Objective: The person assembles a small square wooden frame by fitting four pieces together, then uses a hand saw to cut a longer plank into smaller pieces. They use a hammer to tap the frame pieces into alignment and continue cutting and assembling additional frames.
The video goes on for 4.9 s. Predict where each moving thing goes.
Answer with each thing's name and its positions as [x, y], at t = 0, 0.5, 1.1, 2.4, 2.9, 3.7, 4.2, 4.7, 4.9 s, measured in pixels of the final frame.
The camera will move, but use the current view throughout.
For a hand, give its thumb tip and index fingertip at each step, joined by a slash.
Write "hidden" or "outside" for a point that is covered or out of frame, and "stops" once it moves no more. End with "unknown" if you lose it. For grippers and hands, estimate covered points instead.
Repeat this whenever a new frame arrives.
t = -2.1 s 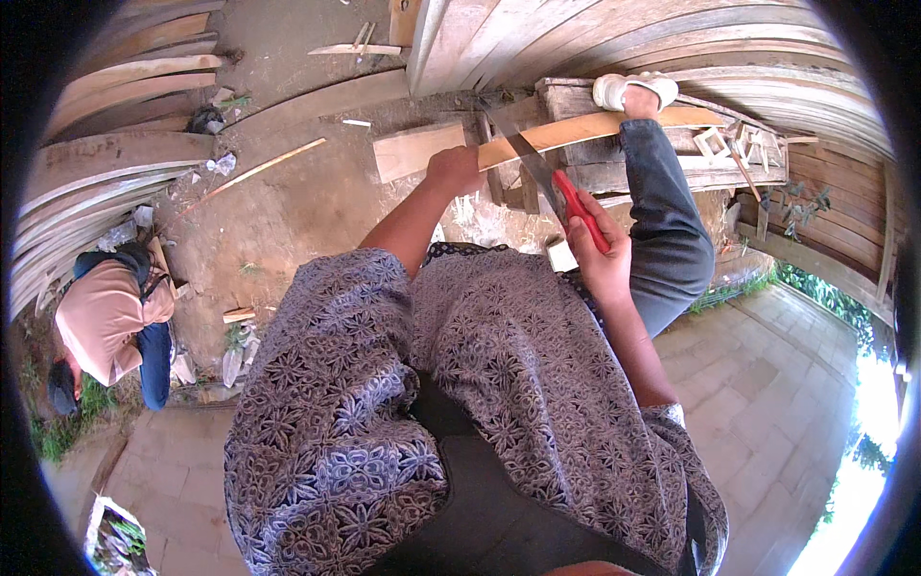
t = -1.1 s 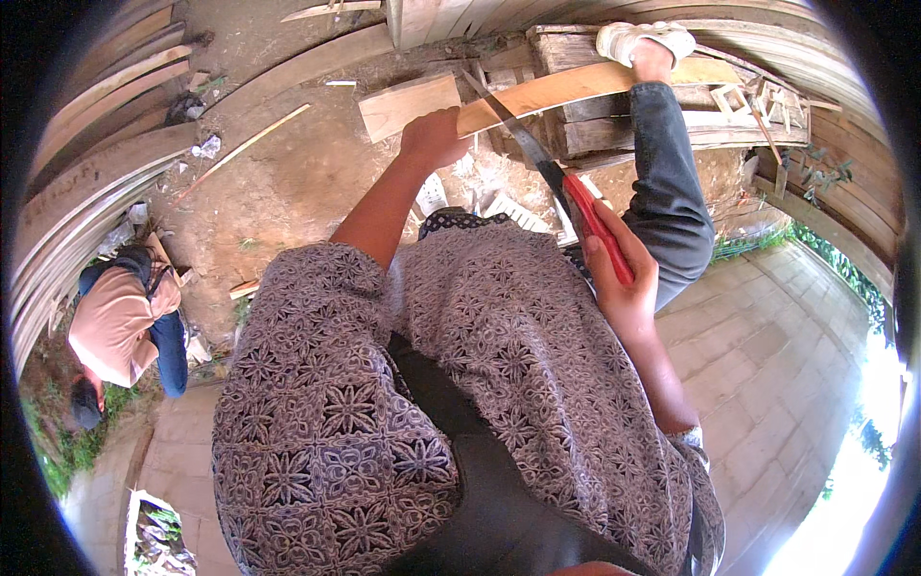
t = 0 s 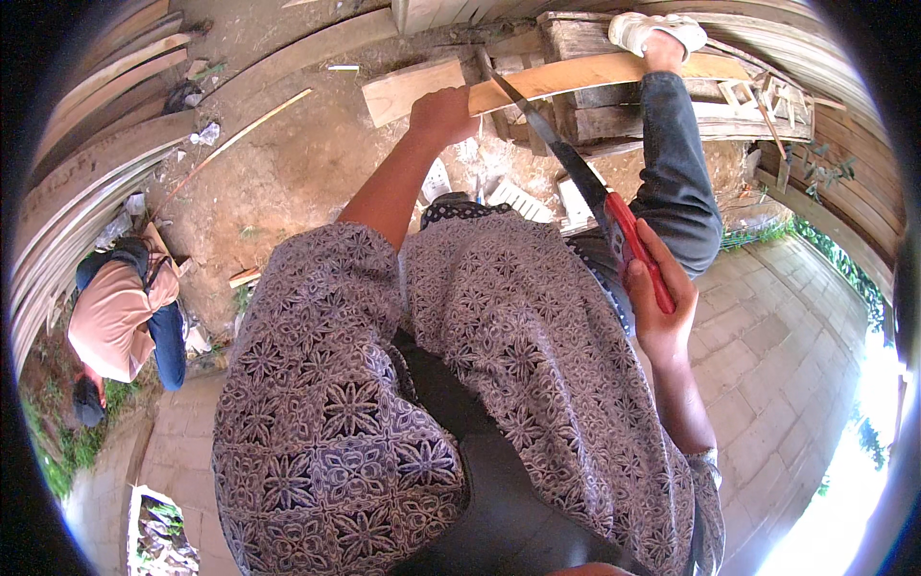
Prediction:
hand saw with red handle: [581, 176] [598, 186] [562, 142] [529, 112] [573, 174] [575, 172] [547, 134] stops
right hand: [636, 263]/[642, 229] [657, 280]/[664, 243] [611, 207]/[614, 178] [561, 154]/[564, 130] [622, 255]/[630, 221] [622, 250]/[627, 219] [589, 186]/[590, 160] [592, 197]/[595, 171] [590, 200]/[594, 174]

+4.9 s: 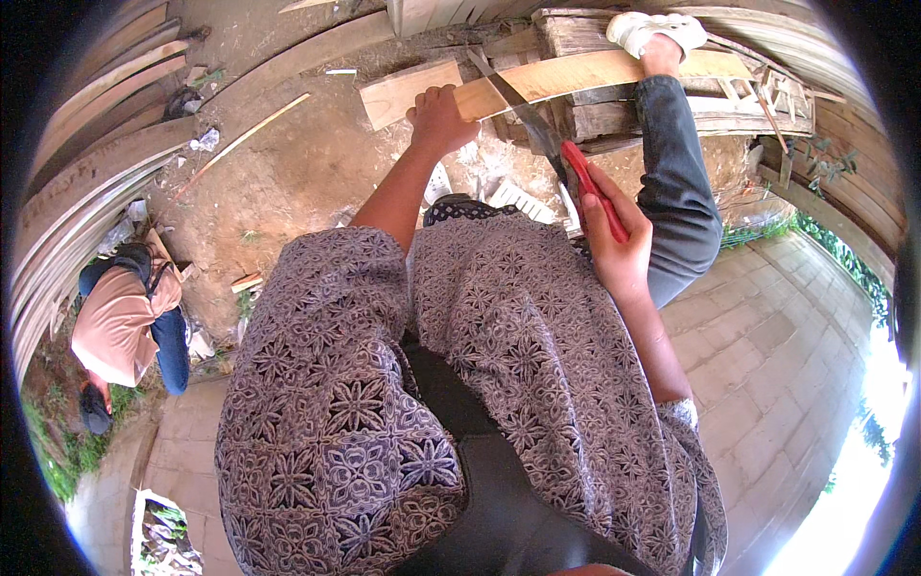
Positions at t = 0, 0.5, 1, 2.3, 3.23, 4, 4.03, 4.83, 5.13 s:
hand saw with red handle: [544, 135] [545, 141] [540, 142] [560, 168] [514, 83] [512, 85] [516, 89] [575, 148] [572, 160]
long pale wooden plank: [596, 69] [596, 74] [604, 76] [601, 75] [612, 73] [611, 70] [609, 69] [612, 75] [612, 80]
left hand: [472, 124]/[451, 88] [472, 127]/[450, 85] [467, 126]/[448, 87] [468, 121]/[445, 96] [474, 120]/[452, 95] [470, 117]/[450, 93] [469, 116]/[449, 92] [468, 103]/[408, 79] [465, 105]/[449, 109]
right hand: [589, 196]/[593, 169] [588, 206]/[592, 177] [574, 207]/[579, 180] [600, 245]/[601, 212] [541, 121]/[543, 104] [545, 136]/[546, 115] [551, 148]/[552, 125] [618, 234]/[620, 210] [612, 243]/[618, 218]

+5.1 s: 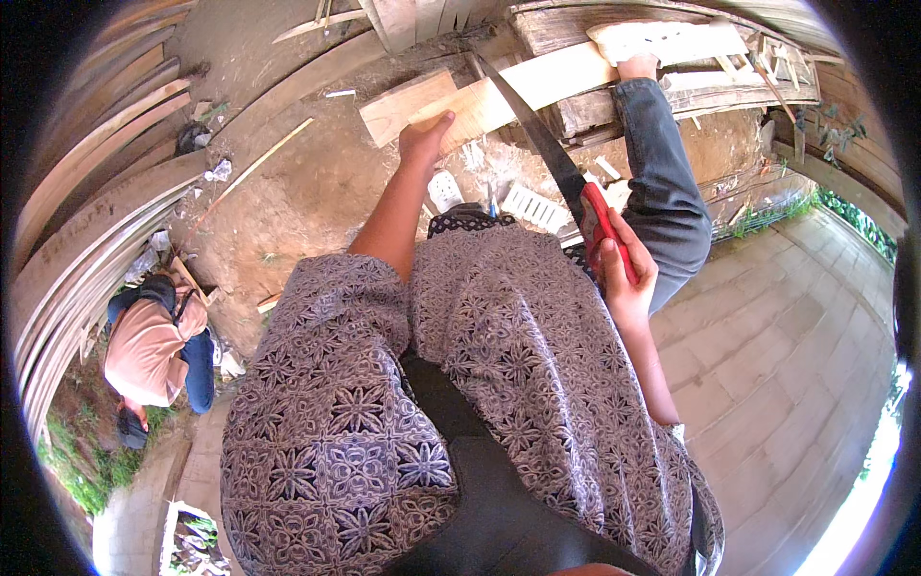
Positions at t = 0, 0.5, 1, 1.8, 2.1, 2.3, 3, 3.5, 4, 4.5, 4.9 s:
hand saw with red handle: [555, 158] [551, 165] [554, 160] [560, 166] [559, 163] [556, 158] [555, 161] [557, 167] [545, 198] [527, 155] [523, 132]
long pale wooden plank: [578, 68] [588, 73] [588, 68] [550, 66] [542, 66] [540, 67] [580, 66] [600, 98] stops
short rectangular wooden board: hidden hidden hidden hidden hidden hidden hidden [413, 151] [432, 93] [375, 248] [388, 207]
left hand: [452, 116]/[439, 121] [455, 109]/[438, 117] [441, 115]/[436, 129] [449, 117]/[451, 126] [445, 116]/[449, 120] [450, 115]/[456, 117] [463, 107]/[463, 102] [404, 155]/[406, 149] [423, 97]/[423, 89] [365, 246]/[347, 237] [388, 204]/[387, 199]
right hand: [606, 240]/[612, 212] [595, 242]/[601, 214] [602, 241]/[605, 215] [622, 258]/[626, 232] [625, 252]/[630, 222] [620, 244]/[625, 214] [615, 236]/[615, 206] [617, 238]/[623, 219] [584, 254]/[588, 239] [592, 203]/[604, 179] [621, 187]/[614, 169]

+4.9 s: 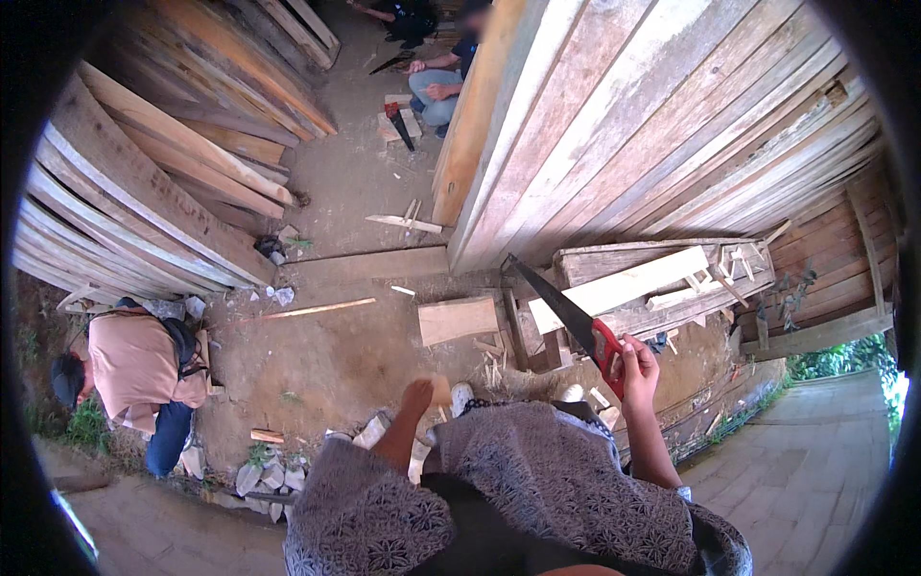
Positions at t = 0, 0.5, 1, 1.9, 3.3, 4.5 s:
hand saw with red handle: [576, 320] [689, 372] [692, 376] [703, 344] [664, 297] [679, 281]
long pale wooden plank: [625, 285] [630, 281] [661, 265] [712, 264] stops
short rectangular wooden board: [432, 389] [517, 334] [563, 304] [680, 266] [543, 316] [597, 364]
left hand: [434, 386]/[431, 383] [525, 318]/[513, 326] [551, 281]/[554, 286] [687, 251]/[676, 259] [538, 310]/[534, 308] [598, 355]/[587, 359]
right hand: [630, 347]/[625, 340] [703, 454]/[682, 435] [702, 437]/[676, 426] [706, 391]/[684, 380] [666, 338]/[664, 340] [712, 298]/[714, 300]

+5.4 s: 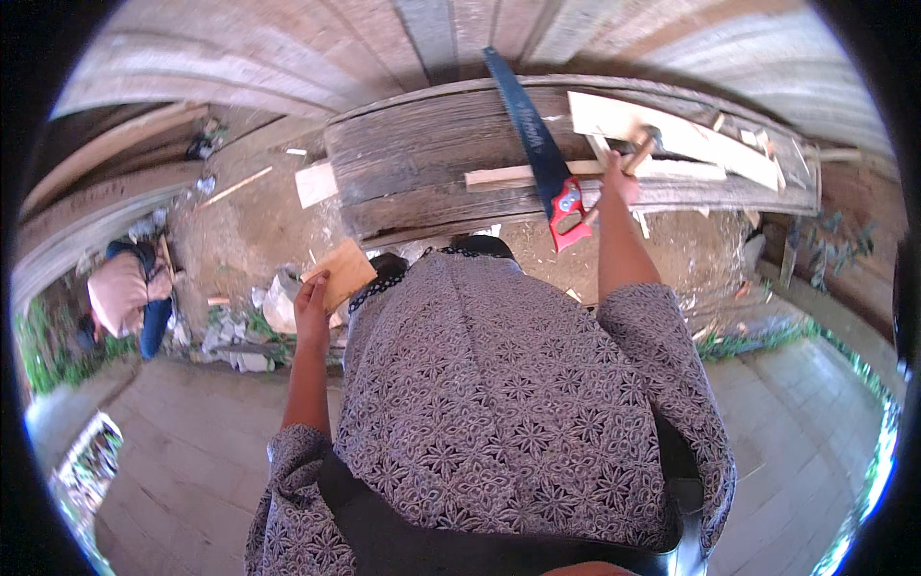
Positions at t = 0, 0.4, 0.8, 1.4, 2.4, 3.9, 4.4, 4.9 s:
short rectangular wooden board: [340, 274] [344, 286] [341, 255] [422, 205] [409, 242] [332, 306] [370, 363] [450, 382]
hammer with wooden handle: [627, 170] [626, 182] [630, 193] [543, 215] [437, 185] [561, 174] [522, 146] [369, 161]
small square wooden frame: [616, 156] [623, 146] [632, 163] [484, 200] [401, 248] [321, 289] [356, 369] [448, 406]
left hand: [322, 272]/[330, 265] [329, 294]/[323, 281] [325, 265]/[325, 256] [391, 200]/[408, 194] [355, 221]/[399, 219] [321, 300]/[318, 300] [365, 368]/[365, 370] [476, 382]/[458, 390]
right hand: [616, 154]/[621, 180] [638, 151]/[625, 168] [653, 161]/[645, 168] [523, 215]/[543, 215] [448, 219]/[464, 196] [549, 179]/[561, 187] [530, 156]/[543, 158] [403, 144]/[426, 138]

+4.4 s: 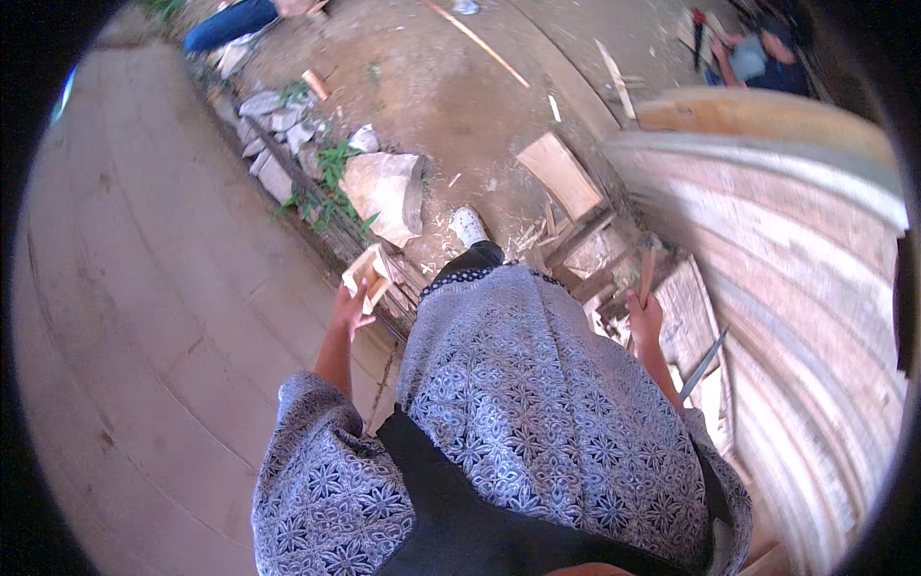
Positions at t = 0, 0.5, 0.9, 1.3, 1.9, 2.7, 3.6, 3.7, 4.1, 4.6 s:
short rectangular wooden board: [368, 281] [403, 358] [391, 329] [409, 289] [393, 240] [409, 226] [415, 232] [418, 233] [419, 226] [431, 221]
hammer with wooden handle: [645, 285] [582, 172] [481, 60] [381, 181] [382, 210] [404, 186] [410, 197] [414, 198] [412, 192] [423, 187]
small square wooden frame: [368, 275] [408, 365] hidden hidden hidden hidden hidden hidden hidden hidden
left hand: [365, 281]/[354, 280] [421, 378]/[401, 370] [424, 347]/[386, 330] [435, 300]/[410, 289] [403, 262]/[392, 243] [422, 234]/[400, 239] [423, 255]/[406, 253] [426, 250]/[409, 249] [427, 239]/[409, 243] [437, 232]/[422, 239]
right hand: [628, 290]/[630, 299] [585, 194]/[599, 209] [469, 77]/[489, 75] [384, 194]/[393, 183] [377, 233]/[373, 231] [407, 208]/[395, 203] [424, 222]/[406, 211] [428, 224]/[408, 212] [430, 215]/[410, 205] [426, 204]/[422, 192]

